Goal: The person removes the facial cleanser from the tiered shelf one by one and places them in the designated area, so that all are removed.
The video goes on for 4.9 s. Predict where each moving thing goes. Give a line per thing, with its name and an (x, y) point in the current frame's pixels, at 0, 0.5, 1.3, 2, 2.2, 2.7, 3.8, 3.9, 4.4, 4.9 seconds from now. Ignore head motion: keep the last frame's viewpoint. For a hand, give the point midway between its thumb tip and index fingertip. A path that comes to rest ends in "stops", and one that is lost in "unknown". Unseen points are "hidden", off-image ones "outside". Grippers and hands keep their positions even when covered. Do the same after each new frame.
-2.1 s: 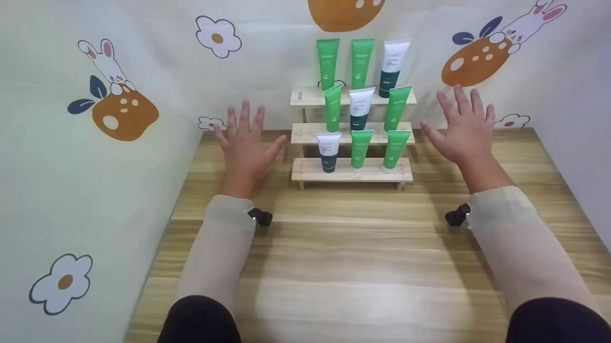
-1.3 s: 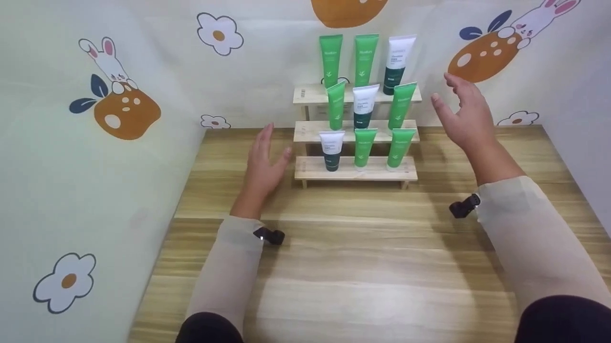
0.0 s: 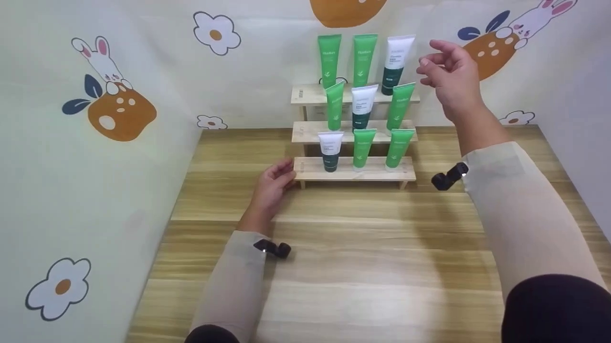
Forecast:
white and dark green cleanser tube: (395, 65) (395, 65) (406, 62) (439, 71) (444, 87) (443, 112) (440, 136) (440, 138) (439, 145) (437, 146)
right hand: (420, 56) (411, 54) (413, 54) (447, 59) (453, 71) (450, 99) (445, 122) (443, 124) (442, 131) (441, 132)

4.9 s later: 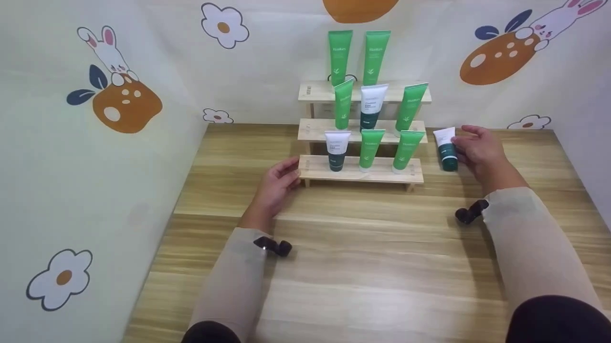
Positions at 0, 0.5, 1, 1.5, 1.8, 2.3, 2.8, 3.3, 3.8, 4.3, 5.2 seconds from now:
green cleanser tube: (374, 58) (374, 58) (374, 58) (374, 58) (374, 58) (374, 58) (374, 58) (374, 58) (374, 59) (394, 59) (440, 61)
right hand: (452, 134) (456, 136) (464, 122) (459, 90) (451, 75) (431, 51) (406, 38) (386, 39) (379, 42) (401, 43) (452, 45)

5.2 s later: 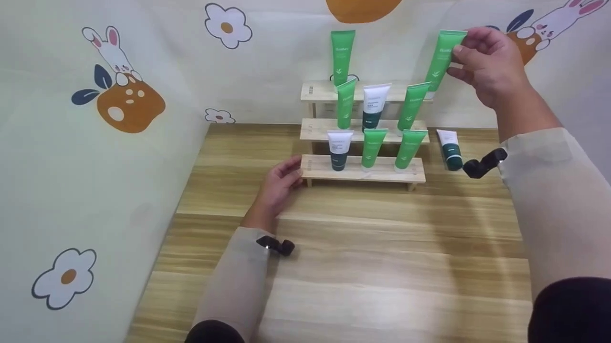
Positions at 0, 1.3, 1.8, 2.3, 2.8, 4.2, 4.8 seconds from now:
green cleanser tube: (442, 61) (484, 110) (481, 132) (479, 141) (475, 147) stops
right hand: (454, 44) (500, 90) (492, 113) (486, 121) (482, 128) (482, 127) (469, 103)

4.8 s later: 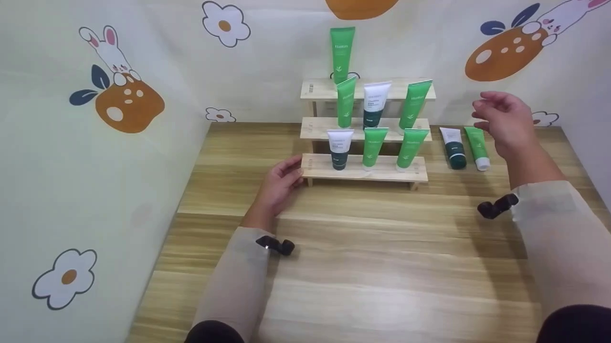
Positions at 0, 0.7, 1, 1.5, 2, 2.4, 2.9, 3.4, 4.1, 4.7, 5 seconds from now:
green cleanser tube: (342, 54) (342, 54) (342, 54) (342, 54) (342, 54) (342, 54) (342, 54) (342, 55) (373, 49) (417, 53) (439, 54)
right hand: (472, 100) (446, 72) (439, 56) (416, 37) (383, 34) (360, 38) (350, 39) (347, 39) (383, 28) (432, 27) (456, 31)

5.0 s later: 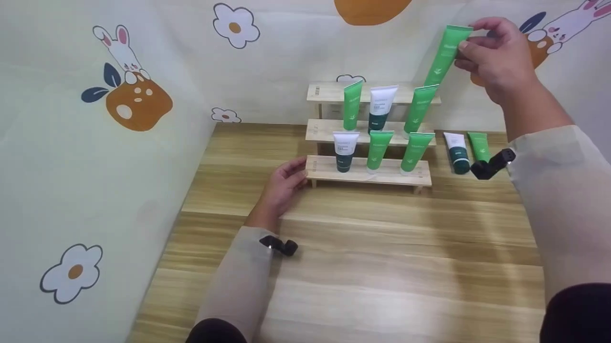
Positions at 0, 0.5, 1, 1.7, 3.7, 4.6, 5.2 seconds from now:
green cleanser tube: (445, 59) (473, 73) (507, 100) (523, 135) (504, 154) stops
right hand: (462, 37) (493, 49) (524, 77) (536, 114) (511, 134) (506, 112) (474, 105)

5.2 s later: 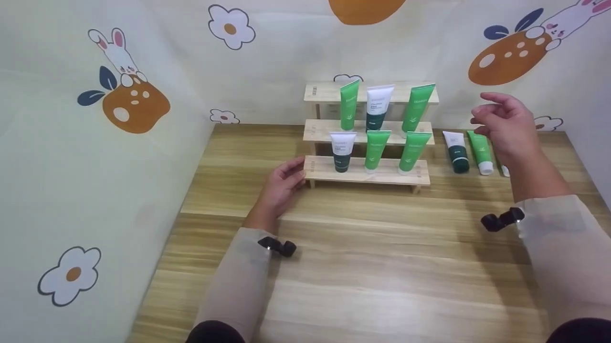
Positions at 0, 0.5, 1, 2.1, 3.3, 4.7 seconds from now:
green cleanser tube: (416, 109) (416, 109) (416, 108) (430, 108) (488, 122) (540, 148)
right hand: (472, 103) (445, 101) (427, 96) (439, 95) (501, 101) (554, 131)

